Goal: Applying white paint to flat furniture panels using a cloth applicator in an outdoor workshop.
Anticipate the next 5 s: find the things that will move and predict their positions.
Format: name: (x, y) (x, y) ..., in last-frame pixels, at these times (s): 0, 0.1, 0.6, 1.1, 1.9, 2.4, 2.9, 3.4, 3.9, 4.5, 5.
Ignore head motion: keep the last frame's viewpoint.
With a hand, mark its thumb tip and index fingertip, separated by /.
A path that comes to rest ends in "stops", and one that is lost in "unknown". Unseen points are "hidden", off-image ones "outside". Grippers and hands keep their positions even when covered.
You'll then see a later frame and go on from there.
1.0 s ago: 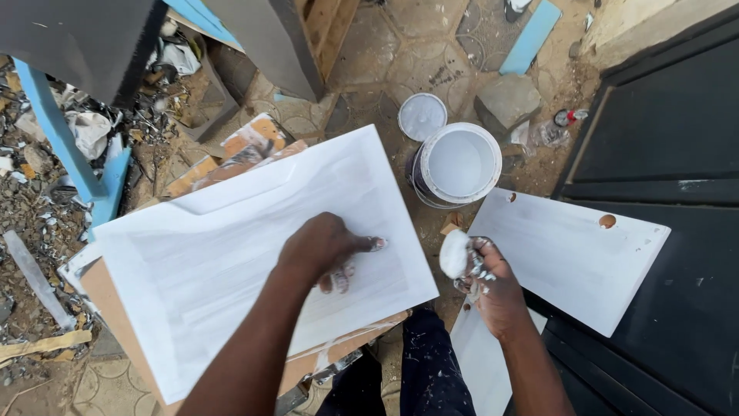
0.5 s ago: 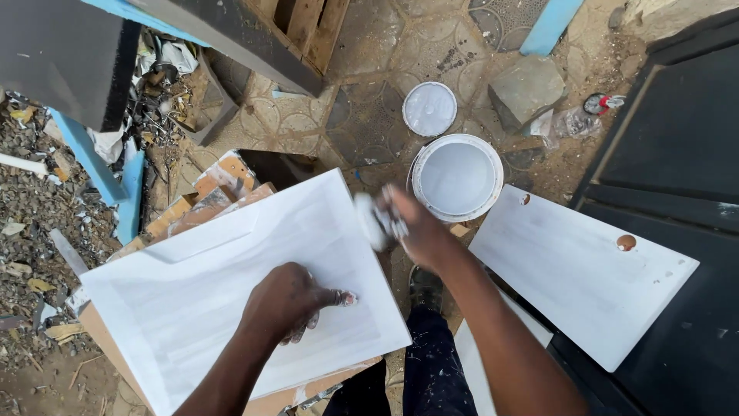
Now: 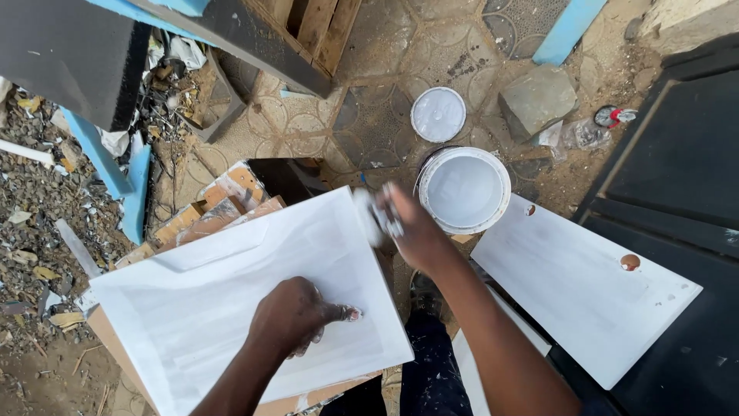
white paint-soaked cloth applicator: (368, 216) (400, 298) (332, 178) (453, 222) (454, 184) (448, 187) (432, 209) (416, 331) (429, 361) (359, 185) (426, 341)
left hand: (361, 308)/(313, 337) (359, 309)/(313, 336) (359, 307)/(312, 336) (352, 294)/(310, 338) (333, 267)/(303, 329) (334, 270)/(303, 329) (331, 267)/(305, 331) (336, 267)/(310, 336) stops
right hand: (381, 219)/(384, 225) (414, 282)/(411, 298) (347, 189)/(354, 183) (464, 225)/(464, 217) (459, 183)/(459, 177) (468, 180)/(459, 183) (443, 202)/(431, 192) (422, 316)/(421, 316) (444, 332)/(440, 339) (386, 178)/(377, 176) (424, 323)/(417, 329)

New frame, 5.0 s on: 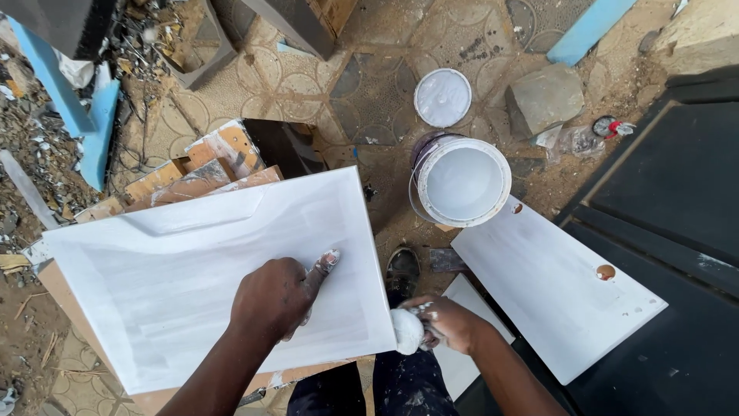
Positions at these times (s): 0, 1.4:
white paint-soaked cloth applicator: (406, 330) (430, 319)
right hand: (406, 312)/(399, 317) (442, 322)/(437, 307)

